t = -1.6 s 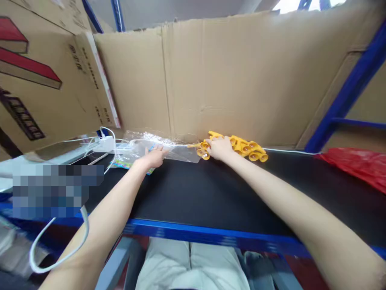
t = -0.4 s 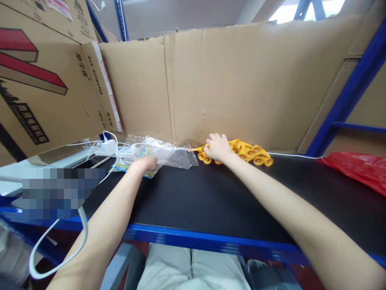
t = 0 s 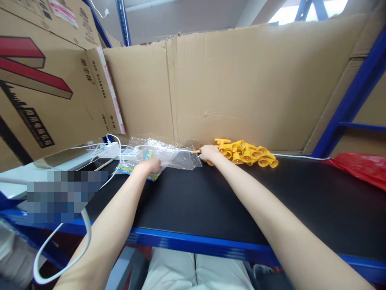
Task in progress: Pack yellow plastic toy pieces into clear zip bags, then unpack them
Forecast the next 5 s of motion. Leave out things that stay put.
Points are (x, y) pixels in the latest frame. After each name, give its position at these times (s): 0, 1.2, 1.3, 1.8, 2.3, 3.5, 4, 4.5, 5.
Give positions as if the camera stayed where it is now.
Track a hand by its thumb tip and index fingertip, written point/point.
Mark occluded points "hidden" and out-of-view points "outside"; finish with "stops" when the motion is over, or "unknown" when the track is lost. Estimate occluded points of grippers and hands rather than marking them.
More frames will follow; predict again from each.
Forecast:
clear zip bag with colorful header: (172, 160) (175, 161) (175, 161) (173, 162) (171, 163) (183, 165) (195, 164) (207, 170) (207, 170)
yellow plastic toy horn: hidden (214, 146) (214, 145) (211, 165) (206, 168) (199, 170) (201, 167) (197, 169) (196, 171)
pile of yellow toy horns: (241, 154) (257, 155) stops
right hand: (201, 155)/(201, 154) (220, 147)/(221, 149) (222, 147)/(222, 148) (219, 167)/(216, 161) (216, 171)/(212, 164) (209, 175)/(205, 171) (211, 172)/(208, 168) (209, 176)/(205, 168) (209, 177)/(205, 169)

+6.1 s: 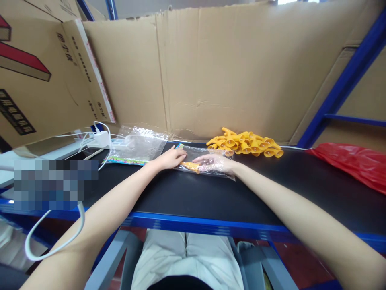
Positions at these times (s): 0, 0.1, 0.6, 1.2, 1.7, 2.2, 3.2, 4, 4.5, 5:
clear zip bag with colorful header: (201, 162) (201, 162) (199, 162) (192, 157) (192, 157) (192, 156) (183, 155) (192, 161) (198, 165) (198, 164)
yellow plastic toy horn: (190, 166) (189, 166) (188, 165) (181, 161) stops
yellow plastic toy horn: hidden hidden hidden (231, 133) (231, 133) (226, 127) (219, 153) (196, 156) stops
left hand: (185, 156)/(187, 160) (185, 157)/(187, 161) (185, 156)/(190, 155) (175, 154)/(180, 152) (176, 154)/(180, 153) (175, 153)/(179, 153) (170, 152)/(174, 151) (177, 157)/(183, 151) (184, 160)/(190, 151) (184, 160)/(189, 152)
right hand: (201, 169)/(193, 162) (199, 169)/(192, 163) (197, 168)/(191, 162) (225, 145)/(223, 140) (227, 144)/(228, 139) (230, 138)/(229, 129) (233, 154)/(224, 148) (207, 164)/(204, 155) (201, 165)/(199, 157) (200, 157)/(200, 152)

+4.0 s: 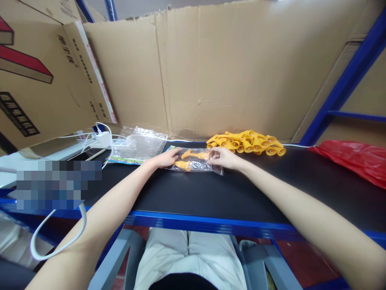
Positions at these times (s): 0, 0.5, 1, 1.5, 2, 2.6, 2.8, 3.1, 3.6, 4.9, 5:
yellow plastic toy horn: hidden hidden hidden hidden hidden (218, 140) (217, 138) (225, 135) (214, 160) (202, 157) (201, 157)
left hand: (178, 157)/(184, 150) (185, 160)/(191, 150) (185, 159)/(191, 152) (185, 152)/(186, 151) (188, 155)/(188, 150) (182, 153)/(182, 147) (183, 153)/(182, 148) (183, 153)/(182, 148) (182, 154)/(182, 148) (186, 150)/(186, 145) (185, 149)/(185, 144)
right hand: (208, 163)/(206, 155) (203, 164)/(200, 156) (202, 156)/(201, 152) (200, 158)/(200, 151) (216, 150)/(209, 150) (222, 149)/(222, 143) (222, 144)/(222, 137) (221, 138)/(221, 129) (214, 157)/(211, 155) (210, 161)/(214, 164) (209, 160)/(212, 163)

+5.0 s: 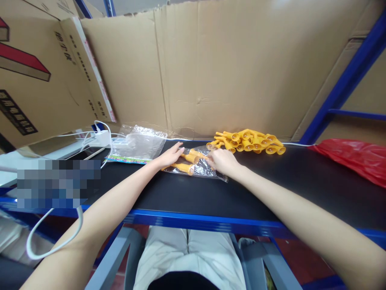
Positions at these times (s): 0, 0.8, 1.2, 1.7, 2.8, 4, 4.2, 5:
clear zip bag with colorful header: (194, 163) (193, 158) (193, 158) (194, 159) (195, 159) (188, 154) stops
yellow plastic toy horn: (201, 155) (195, 149) (197, 149) (198, 150) (201, 151) (192, 148) stops
left hand: (184, 148)/(185, 143) (176, 143)/(179, 140) (176, 142)/(179, 141) (178, 143)/(181, 142) (189, 157)/(189, 158) (178, 154)/(180, 153) stops
right hand: (208, 159)/(211, 161) (205, 156)/(206, 151) (204, 155)/(204, 153) (204, 154)/(208, 153) (201, 159)/(199, 159) (216, 153)/(214, 149) (217, 153)/(217, 150) (221, 149)/(214, 148)

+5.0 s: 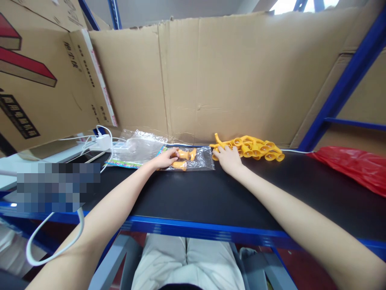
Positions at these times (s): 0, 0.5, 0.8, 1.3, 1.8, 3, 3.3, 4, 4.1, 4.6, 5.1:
clear zip bag with colorful header: (188, 159) (187, 159) (187, 159) (188, 160) (189, 161) (193, 162) stops
yellow plastic toy horn: (221, 143) (220, 142) (221, 142) (221, 140) (211, 165) (212, 163) (207, 168) (202, 167) (201, 167) (193, 167) (191, 166)
left hand: (178, 159)/(180, 158) (178, 159)/(179, 158) (178, 159)/(180, 158) (178, 160)/(180, 159) (180, 161)/(182, 160) (184, 155)/(186, 156) (185, 154)/(187, 156) (189, 159)/(187, 153) (189, 158)/(187, 153) (183, 152)/(185, 152) (180, 152)/(184, 152)
right hand: (220, 155)/(213, 153) (221, 153)/(217, 149) (222, 145)/(225, 140) (220, 143)/(218, 132) (209, 166)/(205, 158) (212, 161)/(214, 165) (212, 166)/(217, 170) (210, 158)/(212, 163) (211, 160)/(212, 165) (206, 164)/(203, 163) (209, 167)/(207, 169)

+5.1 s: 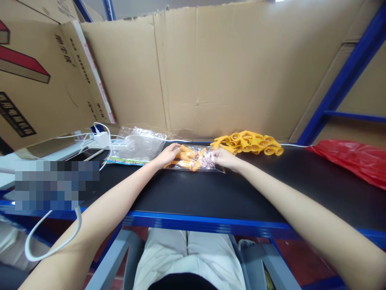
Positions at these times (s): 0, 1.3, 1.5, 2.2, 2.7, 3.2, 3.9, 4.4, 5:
clear zip bag with colorful header: (193, 159) (187, 154) (185, 151) (185, 152) (185, 152) (185, 152) (186, 153) (188, 153) (191, 156)
yellow plastic toy horn: (191, 161) (181, 153) stops
yellow plastic toy horn: hidden (221, 153) (221, 153) (221, 150) (234, 135) (226, 135) (217, 155) (214, 145) (206, 152)
left hand: (180, 148)/(183, 148) (169, 149)/(173, 148) (167, 149)/(171, 147) (167, 150)/(171, 147) (167, 151)/(171, 147) (168, 150)/(172, 148) (168, 151)/(172, 148) (170, 149)/(174, 148) (177, 151)/(180, 149)
right hand: (209, 162)/(207, 165) (222, 146)/(216, 143) (223, 149)/(216, 148) (222, 153)/(216, 150) (227, 134)/(231, 136) (223, 137)/(225, 135) (215, 160)/(216, 157) (218, 147)/(216, 140) (214, 160)/(211, 160)

